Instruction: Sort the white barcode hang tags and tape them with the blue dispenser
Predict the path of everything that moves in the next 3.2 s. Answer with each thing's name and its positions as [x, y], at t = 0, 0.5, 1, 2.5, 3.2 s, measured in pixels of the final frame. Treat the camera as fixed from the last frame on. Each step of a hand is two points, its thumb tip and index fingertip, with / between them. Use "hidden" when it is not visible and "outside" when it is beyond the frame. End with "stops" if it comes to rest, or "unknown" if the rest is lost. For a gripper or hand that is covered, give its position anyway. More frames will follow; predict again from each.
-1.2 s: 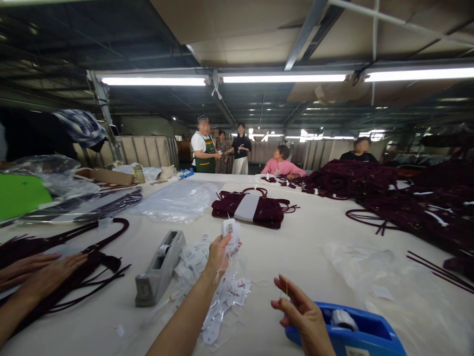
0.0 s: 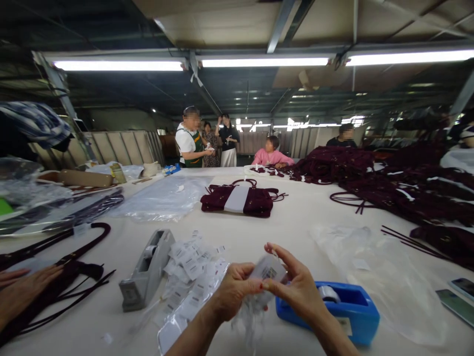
bunch of white barcode hang tags: [266, 276] [270, 280] [244, 266] [254, 277] [244, 271]
blue tape dispenser: [333, 310] [333, 310] [333, 310] [333, 310] [322, 297]
yellow rubber band: hidden hidden hidden [254, 276] [244, 269]
left hand: [266, 282]/[270, 278] [266, 293]/[265, 289] [245, 268]/[245, 271] [254, 291]/[257, 290] [248, 291]/[244, 282]
right hand: [264, 281]/[267, 246] [263, 296]/[263, 254] [286, 271]/[286, 261] [272, 289]/[269, 283] [362, 324]/[357, 298]

